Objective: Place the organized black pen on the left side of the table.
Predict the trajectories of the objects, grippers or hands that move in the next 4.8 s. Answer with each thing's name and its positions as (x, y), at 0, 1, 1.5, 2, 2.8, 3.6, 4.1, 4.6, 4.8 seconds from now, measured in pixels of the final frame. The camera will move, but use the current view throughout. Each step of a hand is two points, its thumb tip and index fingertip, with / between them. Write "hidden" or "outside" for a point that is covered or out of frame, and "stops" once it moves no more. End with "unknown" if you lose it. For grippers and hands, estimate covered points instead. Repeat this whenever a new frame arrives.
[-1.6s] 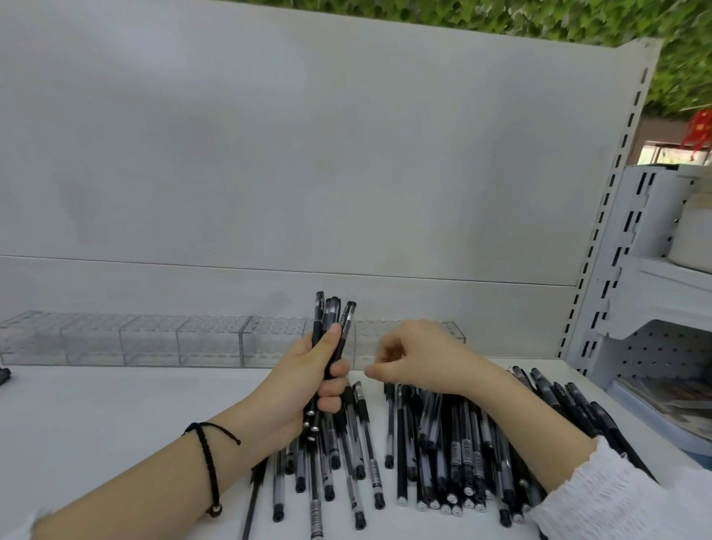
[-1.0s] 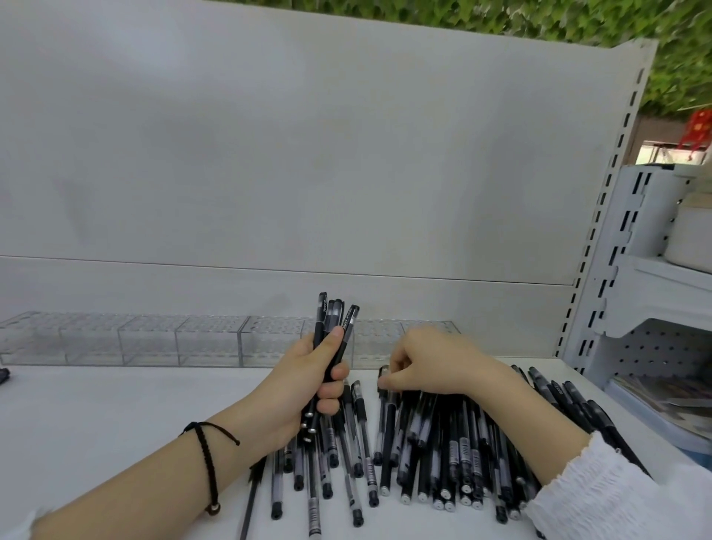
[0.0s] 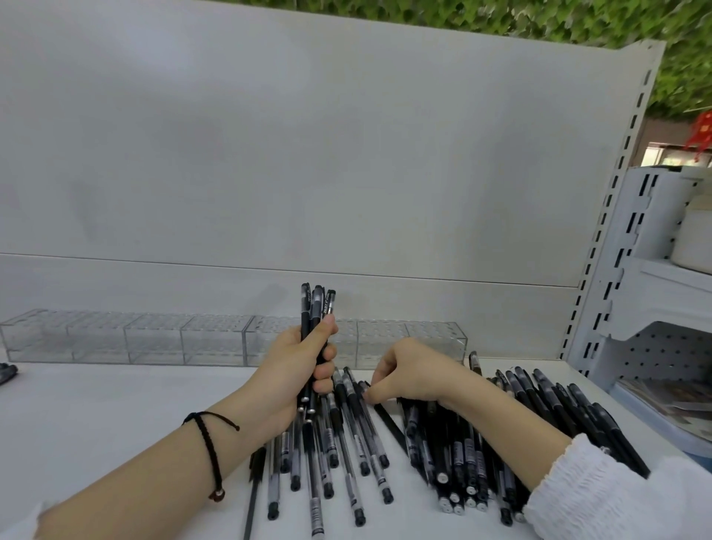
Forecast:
bunch of black pens: (313, 347) (323, 354) (326, 361) (327, 360) (345, 364) (328, 358) stops
black pen with white lettering: hidden hidden (413, 418) (405, 416) (359, 355) (343, 347) (344, 348) hidden hidden
pair of black pens: hidden hidden hidden hidden (425, 460) (425, 460) (418, 456) (412, 446) (413, 442)
left hand: (334, 313)/(339, 329) (346, 315)/(339, 339) (350, 322)/(342, 347) (355, 327)/(358, 344) (365, 334)/(368, 346) (351, 328)/(344, 345) stops
right hand: (360, 399)/(373, 394) (383, 339)/(387, 340) (401, 369)/(410, 370) (375, 374)/(397, 374) (372, 324)/(374, 328) (394, 398)/(409, 381) (384, 397)/(406, 393) (385, 392)/(392, 384) (381, 391)/(387, 377)

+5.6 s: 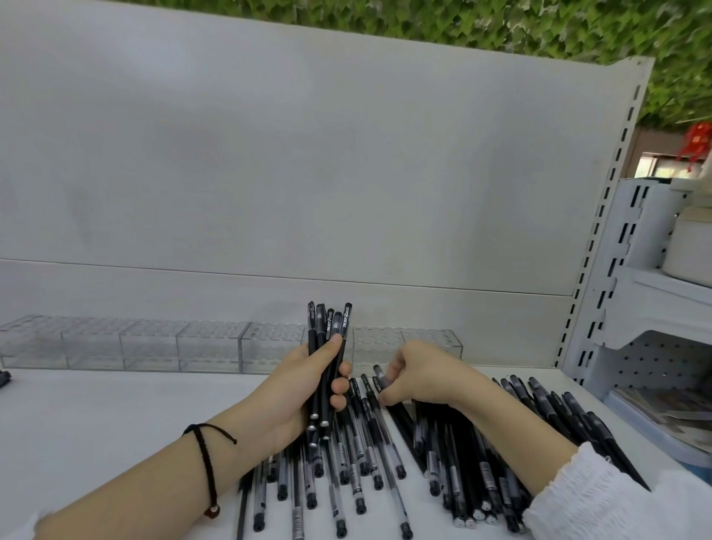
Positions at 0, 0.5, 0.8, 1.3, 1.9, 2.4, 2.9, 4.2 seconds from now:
bunch of black pens: (324, 365) (330, 370) (331, 371) (350, 373) (345, 375) (336, 371) stops
pair of black pens: (402, 423) (384, 372) (379, 363) (369, 370) hidden hidden hidden hidden
left hand: (346, 333)/(339, 353) (360, 352)/(364, 360) (360, 345)/(370, 349) (372, 344)/(382, 349) (375, 361)/(369, 361) (363, 352)/(358, 358) stops
right hand: (378, 400)/(388, 388) (372, 340)/(381, 325) (371, 332)/(372, 327) (364, 337)/(371, 337) (404, 371)/(431, 392) (396, 388)/(413, 410) (429, 395)/(450, 391) (408, 384)/(412, 378)

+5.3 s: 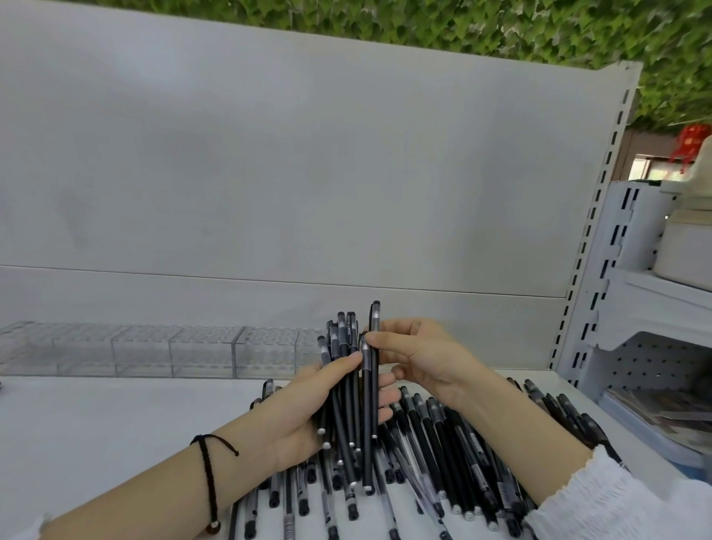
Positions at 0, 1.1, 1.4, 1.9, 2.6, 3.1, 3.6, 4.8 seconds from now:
bunch of black pens: (342, 384) (322, 387) (325, 388) (327, 390) (342, 397) (329, 395) stops
pair of black pens: hidden (429, 437) (430, 432) (401, 371) (366, 383) hidden hidden hidden
left hand: (368, 354)/(389, 371) (361, 363)/(344, 369) (365, 367)/(350, 371) (363, 363)/(372, 380) (384, 366)/(388, 381) (374, 366)/(360, 381) (369, 363)/(356, 378) (369, 365)/(360, 384)
right hand: (362, 339)/(363, 338) (399, 401)/(420, 396) (403, 399)/(422, 387) (380, 330)/(387, 334) (352, 343)/(367, 351) (410, 396)/(438, 394) (404, 399)/(442, 392) (402, 396)/(421, 385)

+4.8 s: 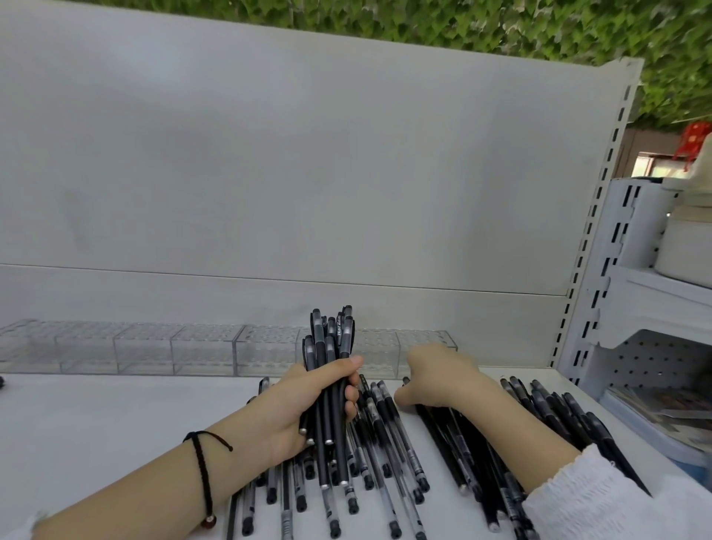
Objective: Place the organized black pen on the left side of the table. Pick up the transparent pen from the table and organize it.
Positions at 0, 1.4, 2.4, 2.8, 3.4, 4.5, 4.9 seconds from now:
bunch of black pens: (328, 390) (352, 380) (222, 378) (243, 341) (243, 357) (17, 414) (18, 413)
few black pens: (439, 436) (366, 357) hidden hidden hidden hidden hidden
left hand: (369, 362)/(360, 382) (391, 371)/(382, 362) (209, 386)/(207, 374) (227, 356)/(215, 310) (233, 372)/(224, 335) outside outside
right hand: (403, 394)/(421, 383) (351, 305)/(362, 313) (165, 313)/(141, 281) (124, 326)/(184, 235) (163, 314)/(144, 292) (12, 427)/(32, 410) (31, 430)/(47, 403)

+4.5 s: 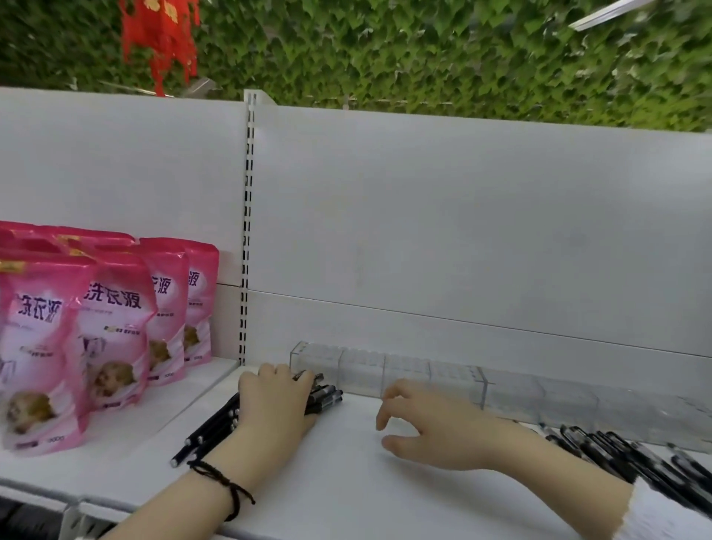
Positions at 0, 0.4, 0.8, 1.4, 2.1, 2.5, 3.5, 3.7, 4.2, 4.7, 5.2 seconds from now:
bunch of black pens: (267, 418) (278, 417) (280, 401) (280, 401) (280, 401) (280, 401) (280, 401) (280, 401) (280, 401) hidden hidden
small bunch of black pens: hidden hidden hidden hidden hidden hidden (676, 421) (669, 421) outside (704, 433) (708, 438)
left hand: (319, 404)/(302, 369) (334, 407)/(321, 395) (420, 462)/(405, 444) (687, 477)/(642, 432) outside/(710, 429) outside (681, 404)/(699, 420) (673, 401)/(694, 416) outside outside outside
right hand: (381, 436)/(373, 423) (382, 440)/(371, 418) (463, 424)/(444, 388) outside outside outside/(708, 472) outside outside outside outside outside

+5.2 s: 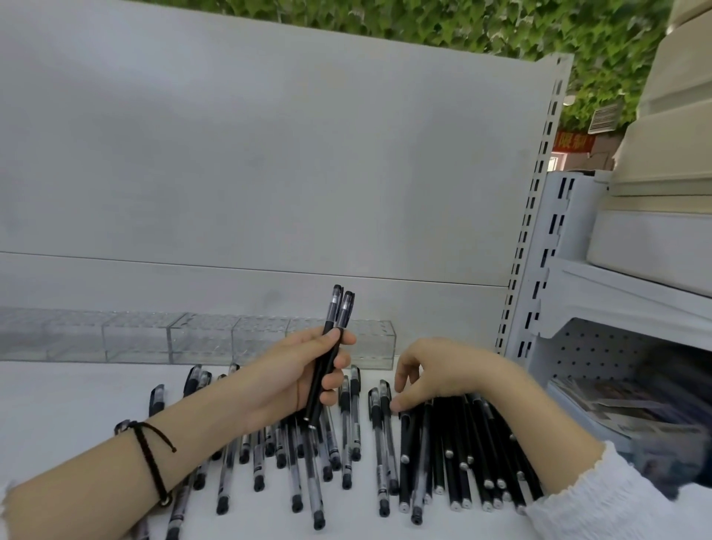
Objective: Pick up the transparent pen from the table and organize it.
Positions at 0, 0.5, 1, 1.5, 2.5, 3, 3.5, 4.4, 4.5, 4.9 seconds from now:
small bunch of black pens: (326, 354) (326, 356) (334, 360) (325, 357) (330, 362) (320, 360) (320, 359) (327, 369) stops
black pen: (405, 462) (403, 446) (349, 362) (334, 357) hidden hidden hidden hidden hidden hidden
black pen: hidden hidden (393, 423) (393, 423) (338, 370) (327, 368) (330, 366) hidden hidden hidden
black pen: hidden hidden hidden hidden hidden hidden (415, 401) (338, 370) stops
left hand: (345, 333)/(359, 342) (343, 331)/(355, 343) (355, 332)/(370, 344) (351, 338)/(362, 342) (351, 331)/(366, 348) (341, 331)/(355, 345) (353, 334)/(357, 345) (356, 334)/(357, 347) (356, 334)/(357, 347) (361, 341)/(354, 346)
right hand: (387, 408)/(398, 390) (369, 387)/(388, 379) (361, 308)/(370, 310) (379, 361)/(408, 364) (364, 327)/(373, 334) (408, 386)/(442, 378) (386, 342)/(408, 358) (384, 400)/(418, 389) (382, 403)/(416, 390) (383, 397)/(399, 389)

